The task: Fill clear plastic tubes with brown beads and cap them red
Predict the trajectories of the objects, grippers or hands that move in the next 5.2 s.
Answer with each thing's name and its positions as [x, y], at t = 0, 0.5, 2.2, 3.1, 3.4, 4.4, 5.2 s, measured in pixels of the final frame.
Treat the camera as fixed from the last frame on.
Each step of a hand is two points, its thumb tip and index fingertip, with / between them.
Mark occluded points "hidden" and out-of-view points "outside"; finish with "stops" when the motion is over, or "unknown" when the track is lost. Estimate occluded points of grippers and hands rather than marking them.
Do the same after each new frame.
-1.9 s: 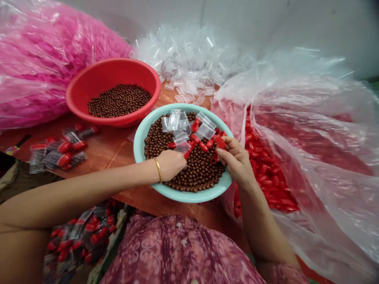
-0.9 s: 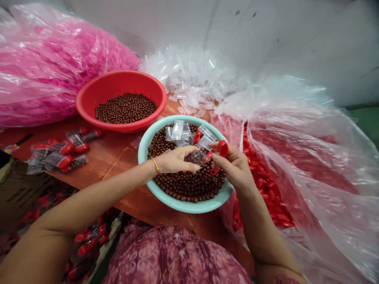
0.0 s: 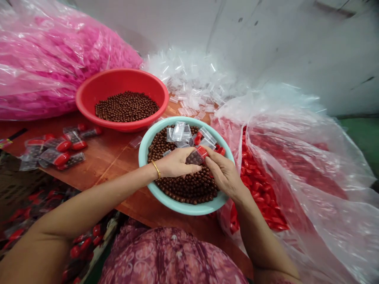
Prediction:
red plastic cap: [202, 151] [201, 162] hidden hidden hidden hidden hidden
clear plastic tube: hidden [169, 156] [169, 156] hidden hidden [200, 160] [194, 163]
red plastic cap: hidden hidden hidden [209, 154] [216, 152] [215, 150] [203, 161]
left hand: [201, 168]/[202, 162] [198, 174]/[195, 171] [69, 197]/[67, 196] [174, 184]/[172, 188] [191, 174]/[189, 173] [201, 169]/[207, 161] [196, 171]/[194, 168]
right hand: [207, 160]/[197, 146] [203, 172]/[194, 155] [182, 169]/[178, 169] [206, 161]/[203, 163] [210, 158]/[207, 161] [218, 157]/[207, 148] [204, 172]/[201, 150]

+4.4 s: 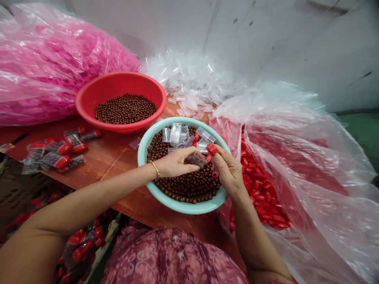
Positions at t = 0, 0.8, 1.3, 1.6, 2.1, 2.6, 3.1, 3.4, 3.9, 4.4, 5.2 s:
clear plastic tube: [198, 159] [192, 162] [195, 167] [195, 177] [176, 165] hidden hidden hidden hidden hidden hidden
red plastic cap: [212, 149] [200, 160] [203, 164] [204, 177] [187, 163] hidden hidden hidden hidden hidden hidden
clear plastic tube: hidden hidden hidden hidden hidden hidden [179, 153] [182, 150] [190, 173] [179, 173] [197, 162]
red plastic cap: hidden hidden hidden hidden hidden hidden [192, 164] [194, 162] [210, 154] [215, 154] [220, 151]
left hand: [198, 168]/[205, 160] [195, 170]/[192, 167] [199, 177]/[193, 173] [195, 185]/[192, 180] [178, 172]/[172, 169] [86, 184]/[84, 183] [175, 160]/[173, 152] [175, 155]/[174, 154] [191, 169]/[187, 161] [172, 172]/[170, 177] [198, 171]/[205, 166]
right hand: [215, 156]/[204, 147] [202, 170]/[198, 149] [212, 159]/[201, 163] [211, 145]/[189, 136] [212, 142]/[189, 141] [177, 161]/[172, 157] [190, 175]/[190, 174] [198, 169]/[197, 166] [209, 160]/[204, 158] [212, 159]/[208, 160] [221, 156]/[211, 157]

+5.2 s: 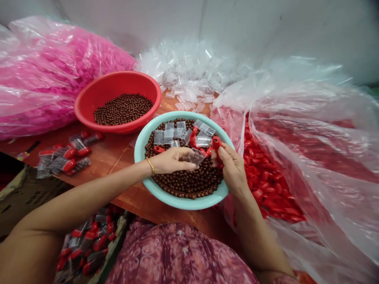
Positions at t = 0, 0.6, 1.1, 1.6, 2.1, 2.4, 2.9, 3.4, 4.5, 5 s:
clear plastic tube: [194, 157] [190, 158] [191, 167] [188, 174] [83, 204] hidden hidden hidden hidden hidden
red plastic cap: [217, 144] [198, 154] [200, 167] [194, 174] [95, 195] hidden hidden hidden hidden hidden
clear plastic tube: [159, 137] [159, 137] [159, 137] [159, 137] [159, 137] [159, 137] [161, 145] hidden [186, 165] [192, 158]
red plastic cap: [159, 149] [159, 149] [159, 149] [159, 149] [159, 149] [169, 168] [200, 158] [218, 150] [216, 146] [218, 146]
left hand: [195, 167]/[202, 161] [197, 167]/[194, 160] [197, 179]/[192, 172] [189, 182]/[188, 174] [87, 199]/[86, 198] [118, 167]/[124, 163] [158, 145]/[155, 147] [189, 164]/[186, 163] [180, 172]/[184, 171] [192, 168]/[197, 163]
right hand: [217, 149]/[209, 151] [202, 162]/[194, 145] [209, 138]/[188, 145] [189, 141]/[172, 137] [162, 156]/[167, 152] [176, 167]/[177, 170] [198, 165]/[200, 170] [212, 157]/[209, 156] [219, 148]/[213, 157] [221, 148]/[215, 157]

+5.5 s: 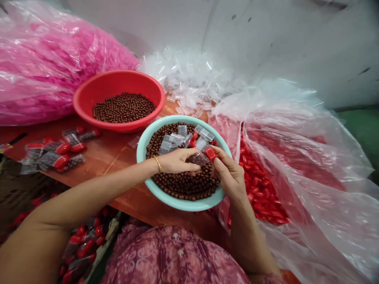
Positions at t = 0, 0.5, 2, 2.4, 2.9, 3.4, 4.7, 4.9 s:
red plastic cap: [210, 153] [203, 160] hidden hidden hidden hidden hidden hidden
clear plastic tube: hidden hidden [173, 151] [173, 151] [186, 152] [201, 154] [199, 172] [198, 173]
red plastic cap: hidden hidden hidden [197, 151] [208, 148] [219, 146] [204, 173] [205, 174]
left hand: [202, 168]/[204, 164] [203, 173]/[199, 169] [73, 192]/[78, 190] [167, 162]/[166, 162] [181, 163]/[178, 166] [199, 164]/[202, 157] [196, 179]/[196, 170] [197, 179]/[196, 170]
right hand: [213, 159]/[207, 148] [204, 170]/[200, 152] [207, 157]/[202, 156] [196, 155]/[199, 155] [204, 153]/[202, 148] [225, 148]/[211, 151] [202, 146]/[190, 133] [212, 143]/[190, 133]

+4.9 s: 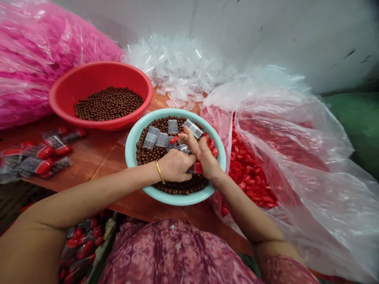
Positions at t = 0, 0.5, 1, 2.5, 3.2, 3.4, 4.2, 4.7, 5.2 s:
clear plastic tube: [191, 167] [164, 158] [71, 174] stops
red plastic cap: [198, 167] [173, 157] [83, 166] stops
clear plastic tube: hidden hidden [170, 160] hidden hidden hidden [195, 157] [190, 147] [190, 151]
red plastic cap: hidden hidden hidden [198, 140] [196, 144] [197, 143] [211, 136] [204, 141] [209, 139]
left hand: [190, 173]/[190, 164] [166, 160]/[161, 159] [144, 148]/[144, 149] [167, 165]/[175, 166] [163, 160]/[161, 163] [163, 162]/[162, 165] [194, 166]/[197, 156] [197, 157]/[197, 149] [197, 160]/[194, 158]
right hand: [202, 135]/[181, 126] [200, 137]/[193, 135] [196, 150]/[195, 148] [201, 145]/[201, 145] [204, 147]/[200, 143] [204, 146]/[199, 141] [208, 144]/[212, 140] [208, 142]/[202, 139] [198, 145]/[198, 142]

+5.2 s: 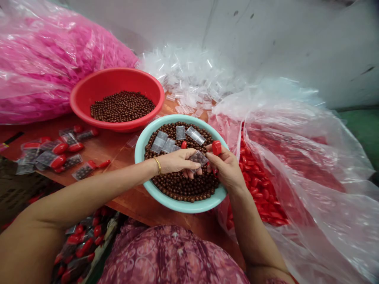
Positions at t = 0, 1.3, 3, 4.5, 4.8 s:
red plastic cap: [217, 148] [201, 150] hidden hidden hidden
red plastic cap: hidden hidden [183, 151] [163, 180] [224, 171]
left hand: [205, 168]/[201, 165] [199, 163]/[198, 159] [104, 158]/[100, 154] [179, 161]/[177, 166] [185, 169]/[186, 167]
right hand: [206, 153]/[206, 150] [207, 157]/[200, 142] [192, 155]/[189, 152] [174, 178]/[167, 175] [210, 169]/[211, 169]

